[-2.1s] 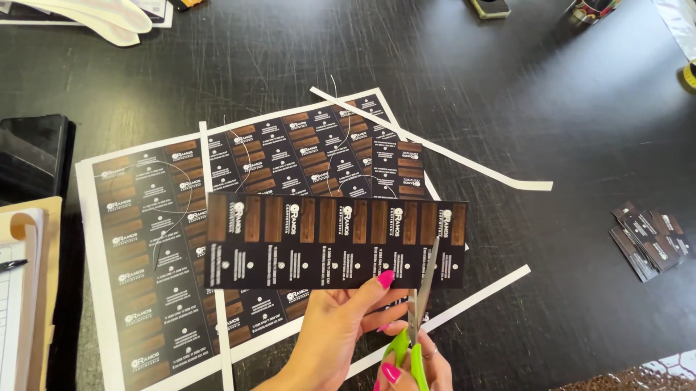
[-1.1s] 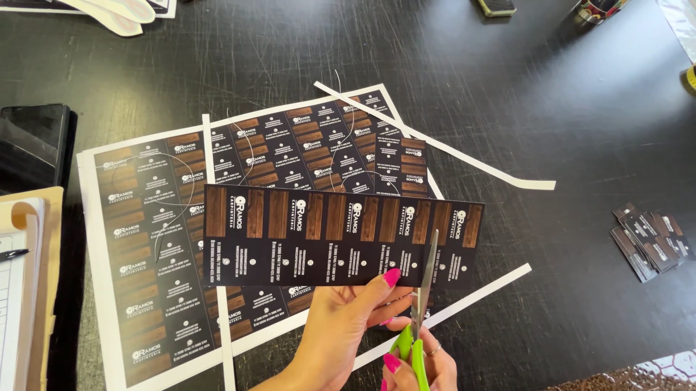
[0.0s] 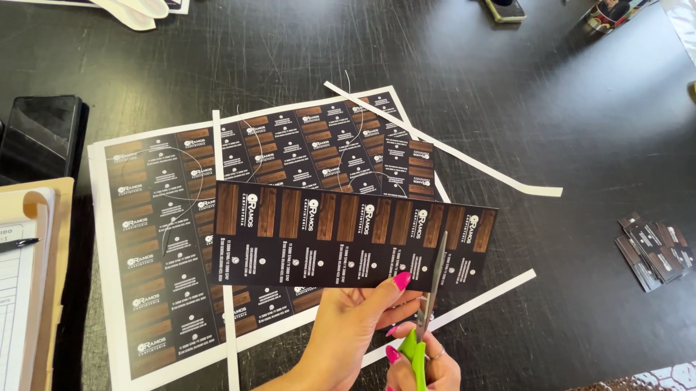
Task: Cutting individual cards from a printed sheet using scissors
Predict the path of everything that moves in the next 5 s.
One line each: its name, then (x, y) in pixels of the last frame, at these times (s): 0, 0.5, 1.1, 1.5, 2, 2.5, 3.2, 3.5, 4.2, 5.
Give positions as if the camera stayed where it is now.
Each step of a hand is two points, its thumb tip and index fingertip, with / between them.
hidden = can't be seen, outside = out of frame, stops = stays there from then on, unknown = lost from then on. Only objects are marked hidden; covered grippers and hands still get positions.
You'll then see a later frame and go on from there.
green-handled scissors: (423, 317) (423, 318) (443, 325) (442, 325) (442, 325) (440, 325) (558, 280) (429, 328) (422, 326) (421, 324)
short strip of printed cards: (352, 239) (353, 238) (373, 254) (374, 253) (373, 254) (370, 253) (392, 250) (359, 221) (381, 237) (381, 235)
left hand: (404, 278)/(412, 291) (404, 276)/(413, 282) (422, 304)/(427, 315) (423, 306)/(427, 318) (424, 306)/(418, 323) (424, 302)/(412, 326) (424, 297)/(421, 282) (377, 254)/(386, 259) (394, 270)/(403, 300) (395, 272)/(399, 293)
right hand: (388, 350)/(389, 333) (386, 352)/(388, 336) (408, 350)/(412, 317) (410, 349)/(417, 312) (413, 351)/(411, 320) (413, 356)/(404, 323) (484, 297)/(512, 273) (402, 371)/(395, 337) (386, 356)/(392, 323) (388, 357)/(388, 327)

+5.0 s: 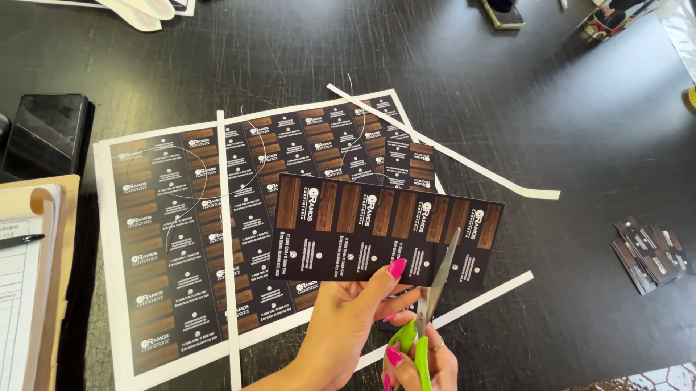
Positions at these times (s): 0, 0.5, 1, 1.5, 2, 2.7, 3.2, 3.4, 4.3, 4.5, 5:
green-handled scissors: (422, 320) (423, 316) (423, 314) (441, 316) (438, 315) (436, 316) (439, 314) (506, 296) (417, 322) stops
short strip of printed cards: (384, 231) (386, 233) (386, 233) (404, 249) (402, 249) (400, 250) (380, 248) (381, 250) (406, 238) stops
left hand: (397, 268)/(401, 287) (400, 269)/(381, 302) (403, 271)/(385, 298) (414, 290)/(428, 301) (412, 288)/(423, 289) (410, 287)/(423, 293) (416, 286)/(412, 303) (420, 284)/(421, 282) (404, 272)/(411, 277) (403, 272)/(410, 275) (403, 271)/(408, 269)
right hand: (389, 352)/(389, 323) (388, 346)/(387, 327) (394, 348)/(387, 333) (409, 345)/(409, 308) (406, 338)/(406, 306) (403, 337)/(395, 312) (406, 340)/(392, 324) (462, 302)/(473, 279) (382, 356)/(386, 324) stops

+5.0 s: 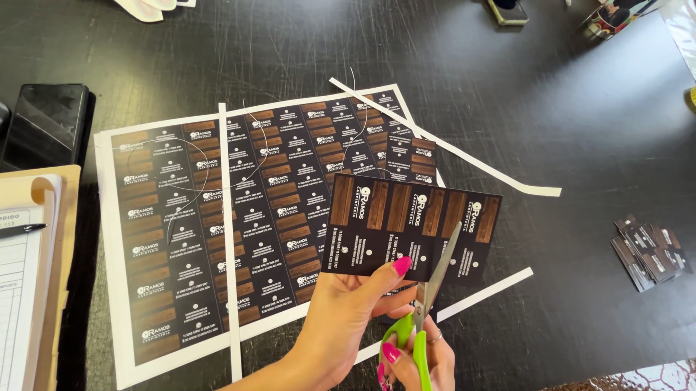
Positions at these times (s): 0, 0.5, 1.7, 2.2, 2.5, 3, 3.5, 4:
green-handled scissors: (420, 316) (418, 313) (419, 308) (433, 308) (434, 309) (431, 307) (444, 297) (473, 289)
short strip of printed cards: (411, 230) (411, 229) (411, 229) (422, 247) (422, 247) (419, 247) (394, 242) (405, 220)
left hand: (406, 262)/(410, 261) (406, 266)/(399, 281) (408, 266)/(403, 279) (420, 280)/(404, 301) (420, 282)/(386, 323) (419, 282)/(401, 318) (416, 276)/(411, 296) (387, 250)/(374, 261)
right hand: (385, 347)/(391, 315) (383, 339)/(384, 322) (390, 345)/(384, 330) (399, 337)/(398, 312) (400, 334)/(399, 312) (400, 335)/(394, 324) (407, 312)/(407, 300) (476, 292)/(439, 289)

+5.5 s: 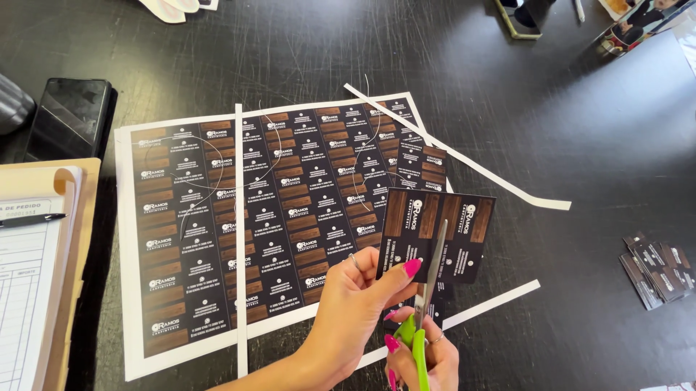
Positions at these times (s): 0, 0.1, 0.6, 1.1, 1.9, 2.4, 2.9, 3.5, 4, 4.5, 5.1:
green-handled scissors: (421, 311) (421, 311) (420, 311) (426, 309) (431, 312) (416, 306) (583, 361) (520, 352) (555, 328) (549, 329) outside
short strip of printed cards: (435, 237) (435, 237) (434, 238) (443, 242) (444, 254) (403, 253) (441, 282) hidden hidden hidden hidden
small bunch of cut cards: (435, 301) (435, 301) (435, 301) (435, 301) (435, 301) (435, 301) (435, 301) (435, 301) (471, 334) (469, 321) (597, 328)
left hand: (414, 267)/(391, 283) (415, 266)/(393, 282) (416, 269)/(401, 279) (425, 274)/(398, 291) (427, 282)/(383, 302) (410, 279)/(406, 280) (439, 310)/(429, 289) (457, 265)/(432, 243) (471, 339)/(447, 291) (473, 324)/(468, 277) (589, 334)/(585, 322)
right hand: (389, 347)/(391, 322) (391, 348)/(391, 323) (391, 341)/(388, 326) (395, 341)/(390, 317) (402, 346)/(405, 360) (388, 326)/(387, 323) (553, 378)/(548, 353) (508, 370)/(488, 348) (525, 354)/(529, 326) (530, 357)/(524, 326) (643, 362)/outside

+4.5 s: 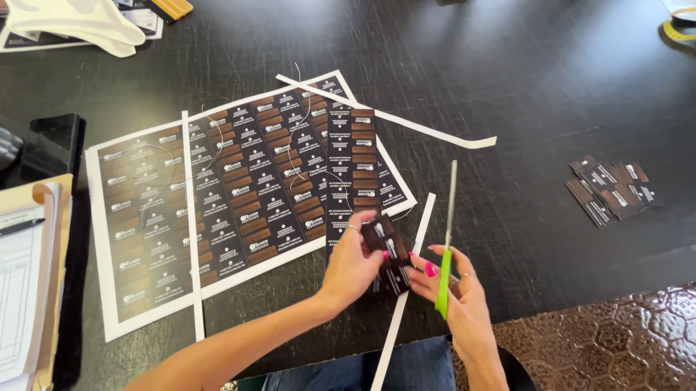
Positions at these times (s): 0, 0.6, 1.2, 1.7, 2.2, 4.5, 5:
green-handled scissors: (448, 245) (620, 268) (596, 258) outside (610, 216) hidden hidden
small bunch of cut cards: (386, 255) (510, 244) (536, 249) (609, 191) stops
straight white paper strip: (402, 299) (402, 299) (402, 299) (406, 276) (190, 188) (180, 187) (180, 187)
white paper strip with bent end: (385, 116) (385, 116) (385, 116) (385, 116) (385, 116) (281, 87) (179, 174)
left hand: (382, 254)/(377, 215) (496, 248)/(494, 238) (487, 256)/(502, 211) (394, 340)/(391, 324) (198, 282)/(227, 216) (227, 120)/(215, 121) (356, 207)/(360, 165)
right hand: (427, 271)/(433, 250) (546, 263)/(592, 262) (556, 281)/(589, 255) (667, 234)/outside (559, 238)/(578, 213) unknown

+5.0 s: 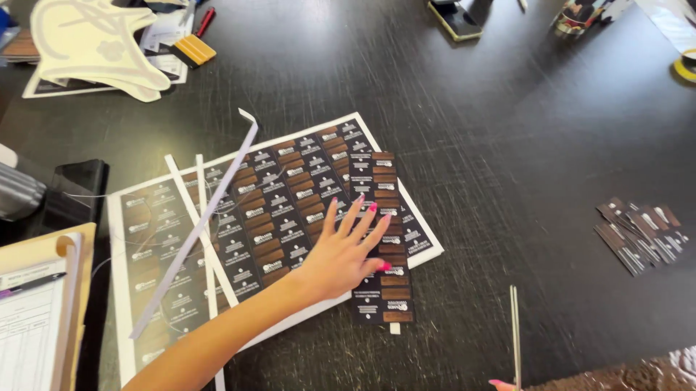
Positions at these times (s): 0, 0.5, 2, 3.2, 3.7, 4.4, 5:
green-handled scissors: hidden outside (565, 332) hidden (392, 344) (456, 307) outside
long strip of printed cards: (377, 234) (468, 278) (476, 256) (310, 146) (334, 178) (395, 185) (460, 288)
narrow white paper offcut: (395, 328) (468, 389) (235, 246) (186, 257) stops
left hand: (383, 260)/(386, 216) (493, 337)/(497, 272) (165, 352)/(219, 333) (305, 260)/(289, 204) (311, 272)/(303, 220) (337, 302)/(342, 257) (357, 351)/(390, 308)

